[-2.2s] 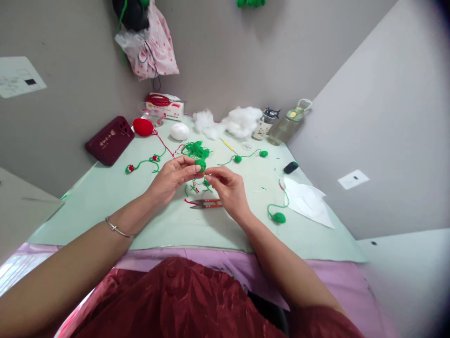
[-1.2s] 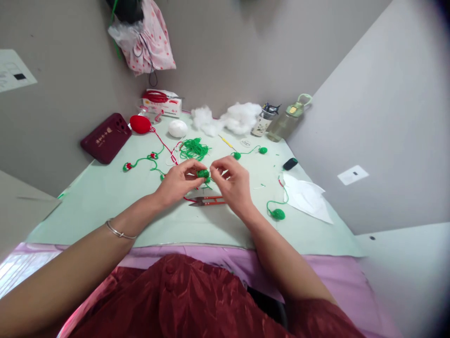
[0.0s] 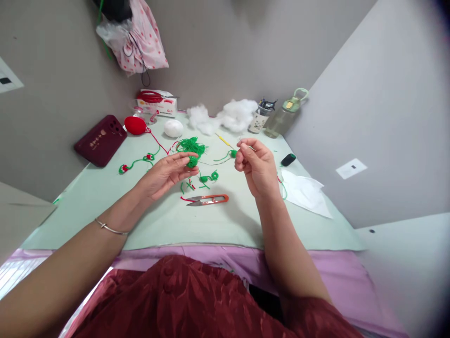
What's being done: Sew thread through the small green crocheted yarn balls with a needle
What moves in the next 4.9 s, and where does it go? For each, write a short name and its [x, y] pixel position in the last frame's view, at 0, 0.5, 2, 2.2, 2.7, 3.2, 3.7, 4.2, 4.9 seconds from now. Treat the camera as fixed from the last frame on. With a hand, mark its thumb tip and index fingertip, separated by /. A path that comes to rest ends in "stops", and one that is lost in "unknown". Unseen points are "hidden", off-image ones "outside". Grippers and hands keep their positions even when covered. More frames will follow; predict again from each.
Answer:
small green crocheted yarn ball: [192, 161] [194, 165] [198, 171] [198, 173] [195, 165] [194, 166] [196, 168] [198, 173] [199, 174]
sewing needle with thread: [243, 144] [245, 140] [227, 149] [255, 135] [204, 171] [202, 172] [202, 173] [204, 168] [217, 161]
left hand: [191, 159]/[195, 157] [197, 172]/[194, 162] [201, 173]/[200, 166] [202, 176]/[200, 169] [198, 169]/[196, 160] [198, 171]/[194, 162] [201, 173]/[197, 165] [204, 179]/[201, 170] [202, 178]/[199, 170]
right hand: [242, 142]/[240, 146] [252, 137]/[248, 145] [229, 149]/[227, 150] [258, 135]/[255, 138] [207, 170]/[207, 174] [207, 173]/[206, 178] [200, 171]/[205, 176] [205, 172]/[204, 174] [224, 159]/[222, 162]

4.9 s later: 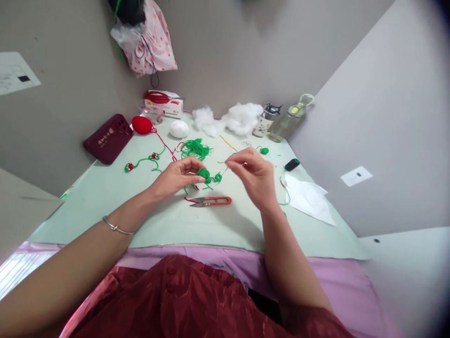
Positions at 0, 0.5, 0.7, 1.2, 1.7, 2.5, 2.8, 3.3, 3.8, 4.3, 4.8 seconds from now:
sewing needle with thread: [223, 162] [212, 172] [210, 173] [210, 174] [207, 175] [210, 173] [211, 171] [210, 171] [209, 171] [207, 169] [207, 167]
right hand: [229, 161]/[228, 164] [218, 171]/[214, 177] [217, 172]/[213, 178] [212, 175]/[210, 177] [207, 175]/[209, 178] [212, 171]/[211, 175] [211, 169]/[210, 173] [211, 170]/[211, 172] [212, 170]/[211, 172] [210, 176]/[203, 175] [209, 176]/[204, 178]

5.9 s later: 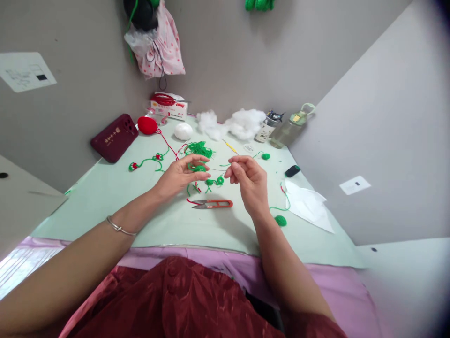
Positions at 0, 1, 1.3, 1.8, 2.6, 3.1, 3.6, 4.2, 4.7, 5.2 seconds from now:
small green crocheted yarn ball: [199, 170] [199, 160] [198, 158] [204, 164] [206, 167] [206, 167] [206, 168] [206, 169] [206, 168] [207, 173]
sewing needle with thread: [230, 162] [234, 166] [212, 175] stops
left hand: [210, 174]/[208, 164] [202, 165]/[202, 158] [199, 158]/[201, 155] [204, 166]/[206, 162] [206, 167]/[205, 165] [206, 168]/[205, 163] [206, 169]/[206, 164] [207, 169]/[206, 165] [208, 170]/[204, 165] [210, 175]/[207, 168]
right hand: [234, 162]/[232, 161] [236, 167]/[234, 170] [216, 176]/[214, 178] [211, 177]/[210, 179] [211, 176]/[210, 178] [211, 176]/[209, 176] [211, 178]/[209, 178] [210, 176]/[210, 177] [209, 175]/[210, 177] [214, 172]/[216, 176]

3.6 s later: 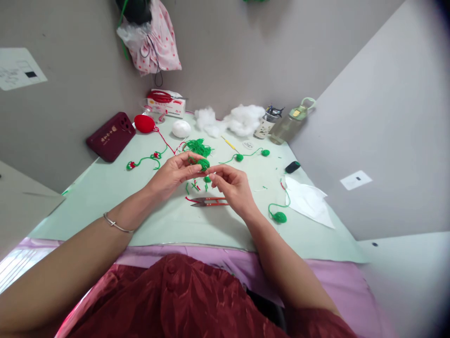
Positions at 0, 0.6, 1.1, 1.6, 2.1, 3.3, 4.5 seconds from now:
small green crocheted yarn ball: [203, 165] [204, 167] [204, 166] [205, 170] [209, 179] [205, 171] [204, 170]
sewing needle with thread: [207, 173] [207, 173] [207, 172] [210, 171] [225, 165] [212, 174] [210, 174]
left hand: [204, 166]/[204, 162] [205, 167]/[203, 163] [205, 167]/[202, 163] [208, 173]/[205, 166] [212, 182]/[210, 177] [205, 168]/[208, 165] [206, 169]/[207, 165]
right hand: [209, 175]/[207, 175] [208, 174]/[208, 175] [207, 173]/[208, 175] [212, 170]/[214, 173] [225, 159]/[226, 166] [215, 175]/[213, 178] [212, 177]/[211, 179]

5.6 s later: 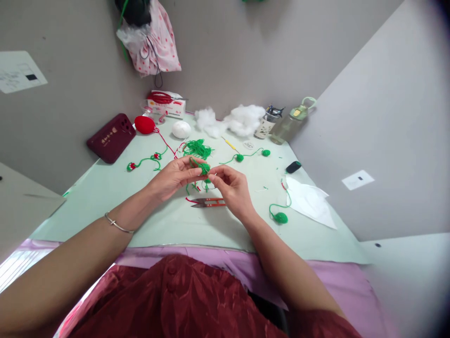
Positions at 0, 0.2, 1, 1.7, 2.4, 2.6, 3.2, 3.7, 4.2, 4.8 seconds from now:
sewing needle with thread: [208, 175] [208, 174] [210, 175] [225, 164] [214, 174] stops
left hand: [207, 170]/[206, 165] [207, 171]/[205, 166] [213, 184]/[207, 179] [209, 178]/[208, 170] [207, 179]/[208, 168] [206, 180]/[206, 168] [208, 181]/[203, 171] stops
right hand: [210, 176]/[210, 178] [208, 174]/[210, 178] [213, 175]/[212, 179] [230, 162]/[230, 167] [220, 172]/[216, 177] [219, 173]/[215, 180] [215, 174]/[214, 178] stops

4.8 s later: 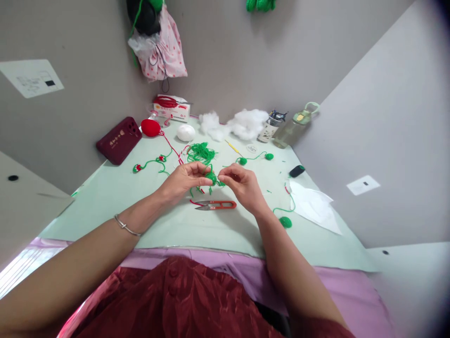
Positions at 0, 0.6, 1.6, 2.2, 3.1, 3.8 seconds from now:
sewing needle with thread: [217, 178] [215, 176] [225, 166] [215, 175] stops
right hand: [218, 176]/[219, 180] [217, 179]/[216, 179] [227, 162]/[227, 168] [220, 174]/[218, 178] stops

